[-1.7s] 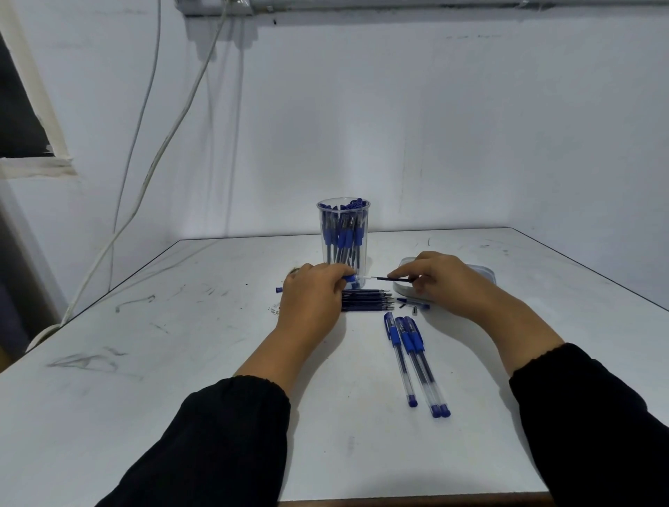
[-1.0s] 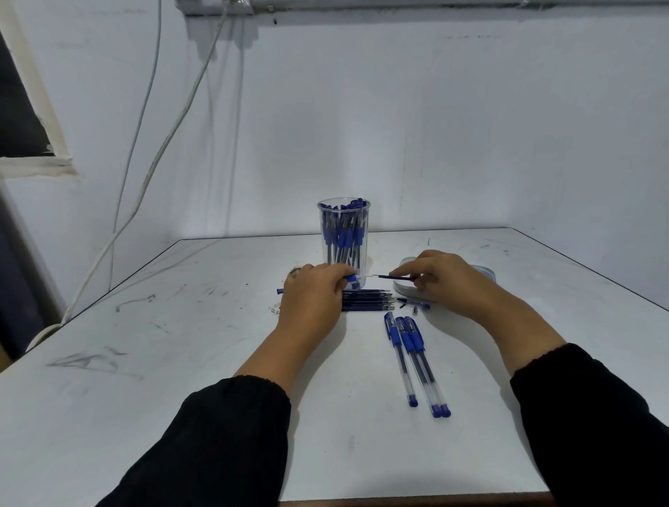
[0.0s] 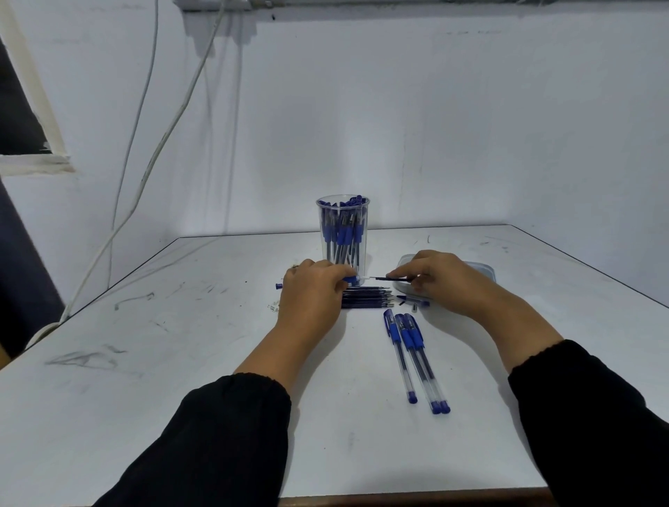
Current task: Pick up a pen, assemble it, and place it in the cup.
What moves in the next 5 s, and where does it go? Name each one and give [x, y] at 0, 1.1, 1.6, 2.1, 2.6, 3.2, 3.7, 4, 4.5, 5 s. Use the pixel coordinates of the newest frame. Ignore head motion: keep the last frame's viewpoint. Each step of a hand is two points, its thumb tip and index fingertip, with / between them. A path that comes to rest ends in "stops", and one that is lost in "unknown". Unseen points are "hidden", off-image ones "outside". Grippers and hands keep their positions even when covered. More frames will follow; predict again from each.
blue gel pen with clear barrel: [320, 281] [328, 282] [331, 282] [331, 279] [333, 278] [336, 276] [337, 278] [337, 278] [333, 276] [332, 275]
thin blue ink refill: [391, 279] [371, 279] hidden hidden hidden hidden hidden hidden hidden hidden
small metal pen tip: [415, 307] [415, 307] [413, 306] [390, 272] [381, 274] [381, 272] [382, 274] [381, 274] [377, 268] [375, 268]
clear pen cap with blue clip: [415, 301] [415, 301] [415, 301] [415, 301] [415, 301] [415, 301] [415, 301] [415, 301] [415, 301] [402, 275]
left hand: [340, 274]/[353, 264] [350, 276]/[362, 267] [352, 273]/[358, 264] [353, 272]/[360, 263] [356, 270]/[363, 262] [359, 270]/[365, 261] [362, 271]/[368, 261] [362, 271]/[367, 261] [351, 267]/[358, 259] [350, 265]/[357, 258]
right hand: [417, 277]/[386, 276] [389, 275]/[389, 281] [412, 300]/[407, 297] [393, 274]/[394, 268] [382, 266]/[378, 275] [382, 260]/[378, 282] [383, 257]/[378, 287] [382, 270]/[379, 276] [399, 271]/[398, 274] [405, 275]/[402, 278]

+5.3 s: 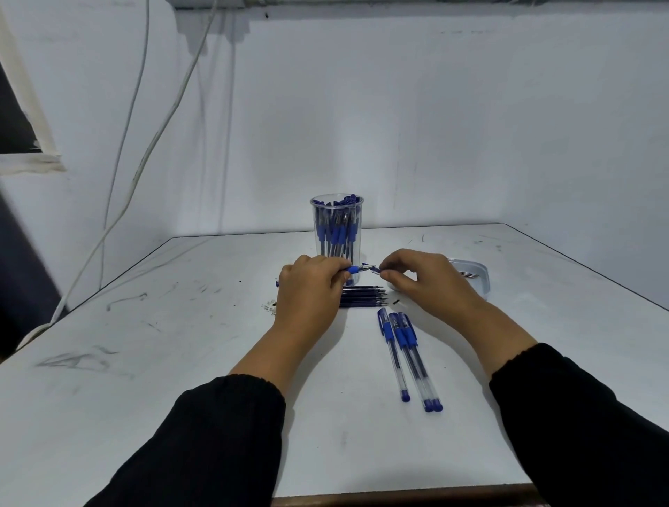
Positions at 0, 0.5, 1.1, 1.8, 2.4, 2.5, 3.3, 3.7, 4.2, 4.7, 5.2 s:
blue gel pen with clear barrel: [325, 275] [327, 277] [335, 279] [338, 270] [391, 177] [385, 157] [334, 233] hidden hidden hidden hidden
blue gel pen with clear barrel: [393, 354] [393, 354] [393, 354] [393, 354] [393, 354] [393, 354] [393, 354] [393, 354] [393, 354] [379, 354] [357, 338]
blue gel pen with clear barrel: [410, 361] [410, 361] [410, 361] [410, 361] [410, 361] [410, 361] [410, 361] [410, 361] [410, 361] [387, 357] [362, 343]
blue gel pen with clear barrel: [419, 361] [419, 361] [419, 361] [419, 361] [419, 361] [419, 361] [419, 361] [419, 361] [419, 361] [397, 359] [373, 349]
clear pen cap with blue clip: [383, 272] [374, 270] [375, 274] [376, 262] [423, 168] [412, 142] hidden hidden hidden hidden hidden
left hand: [344, 265]/[349, 256] [348, 266]/[351, 256] [349, 261]/[352, 270] [355, 256]/[355, 262] [337, 250]/[304, 224] [342, 254]/[308, 228] [335, 254]/[314, 232] [322, 249]/[309, 232] [381, 278]/[364, 287] [415, 346]/[390, 315] [395, 334]/[382, 312]
right hand: [382, 271]/[378, 270] [377, 275]/[374, 267] [375, 280]/[371, 271] [378, 264]/[374, 256] [428, 173]/[439, 163] [416, 147]/[424, 132] [331, 188]/[345, 216] [365, 206]/[361, 201] [413, 307]/[400, 300] stops

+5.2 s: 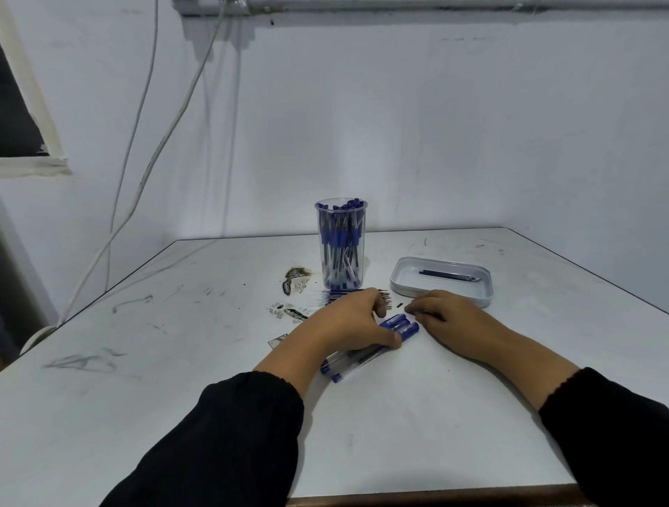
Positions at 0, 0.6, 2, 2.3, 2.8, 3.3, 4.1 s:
blue gel pen with clear barrel: [362, 341] [358, 334] [357, 293] [314, 295] [341, 302] [346, 298] [344, 297]
clear pen cap with blue clip: [393, 321] [392, 320] [393, 287] [412, 296] [411, 304] stops
small metal pen tip: hidden hidden hidden [357, 278] [384, 295] [392, 295] [391, 293]
left hand: [400, 337]/[386, 315] [373, 321]/[368, 326] [388, 292]/[377, 297] [352, 274]/[355, 272] [372, 292]/[379, 286] [383, 287]/[386, 286] [382, 287]/[385, 285]
right hand: [418, 310]/[404, 307] [418, 310]/[403, 306] [402, 288]/[399, 284] [423, 288]/[420, 292] [422, 281]/[416, 291] [393, 299]/[393, 287] [396, 291]/[390, 286]

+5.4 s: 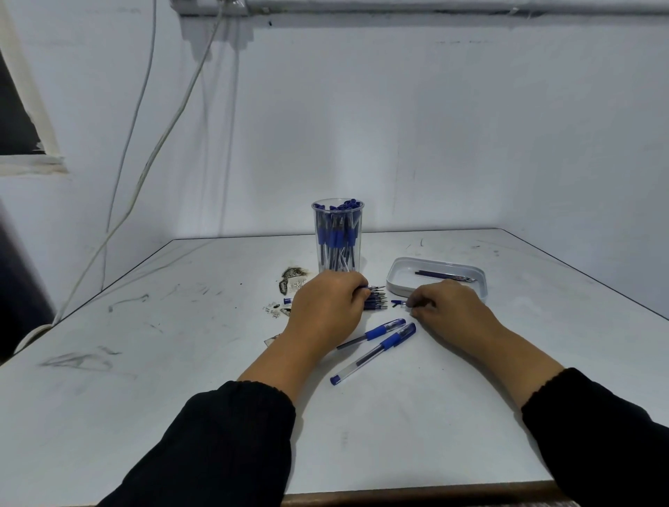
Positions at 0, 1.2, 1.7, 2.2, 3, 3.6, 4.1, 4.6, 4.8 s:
blue gel pen with clear barrel: [329, 295] [317, 281] [272, 271] [275, 271] [276, 271] [276, 271] [279, 272] stops
thin blue ink refill: [374, 289] [378, 286] [358, 293] [352, 294] [348, 298] [348, 298] [348, 298] hidden hidden
left hand: [365, 280]/[367, 279] [340, 277]/[355, 270] [290, 264]/[306, 254] [293, 264]/[308, 254] [294, 264]/[309, 255] [295, 264]/[309, 255] [299, 265]/[314, 256] stops
right hand: [411, 305]/[404, 304] [414, 286]/[410, 288] [392, 283]/[390, 284] [382, 289]/[383, 285] [356, 304]/[364, 299] [355, 301]/[361, 294] [395, 271]/[396, 271] [439, 292]/[434, 294] [442, 291]/[435, 294]

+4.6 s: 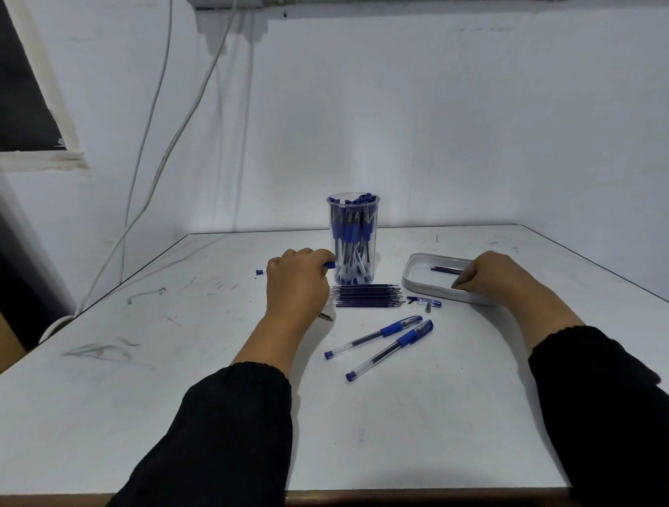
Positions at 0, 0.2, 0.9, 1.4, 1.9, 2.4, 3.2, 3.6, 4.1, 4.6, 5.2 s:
blue gel pen with clear barrel: [296, 269] [296, 269] [298, 269] [302, 270] [318, 273] [322, 273] [325, 274] [326, 274] [338, 278] stops
small metal pen tip: [428, 308] [428, 308] [428, 308] [428, 308] [428, 308] [428, 308] [428, 308] [428, 308] [428, 308] [426, 307] [394, 275]
thin blue ink refill: [452, 271] [452, 271] [449, 271] [447, 269] [401, 266] [401, 269] [396, 273] [392, 272] [387, 274] hidden hidden
left hand: [316, 262]/[331, 254] [316, 263]/[332, 253] [318, 262]/[333, 253] [322, 261]/[336, 253] [338, 262]/[351, 255] [344, 263]/[356, 255] [348, 267]/[361, 257] [347, 266]/[361, 257] [363, 269]/[375, 260] [354, 269]/[366, 258] [359, 268]/[373, 257]
right hand: [456, 289]/[452, 291] [460, 288]/[453, 291] [456, 281]/[457, 284] [459, 273]/[456, 275] [420, 266]/[395, 264] [419, 270]/[393, 268] [412, 274]/[387, 272] [409, 276]/[401, 252] [402, 268]/[398, 278] [424, 309]/[423, 307] [397, 274]/[395, 269]

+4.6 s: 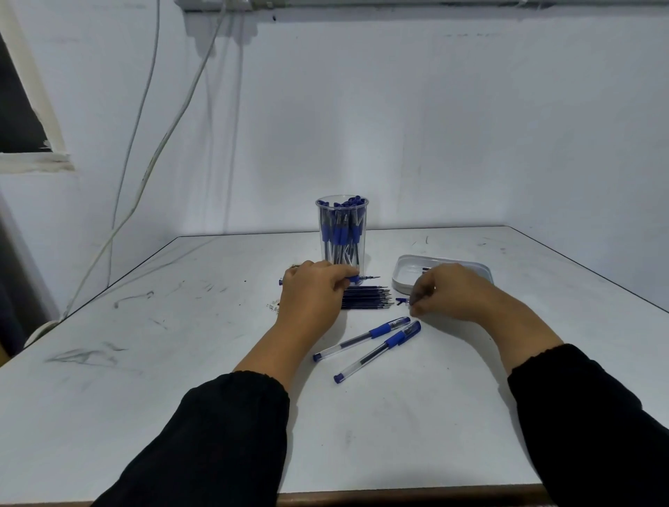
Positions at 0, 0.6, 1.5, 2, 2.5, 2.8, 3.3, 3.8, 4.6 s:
clear pen cap with blue clip: [405, 301] [405, 301] [405, 301] [405, 301] [405, 301] [405, 301] [405, 301] [408, 294] [381, 279]
small metal pen tip: [414, 308] [382, 277] [378, 275] [378, 273] [378, 272] [377, 274] [377, 273] [377, 276] hidden
right hand: [412, 310]/[411, 308] [385, 276]/[383, 271] [380, 268]/[377, 280] [382, 268]/[377, 275] [384, 253]/[374, 282] [379, 263]/[375, 280] [405, 281]/[408, 290] [419, 293]/[414, 298] [383, 282]/[376, 271]

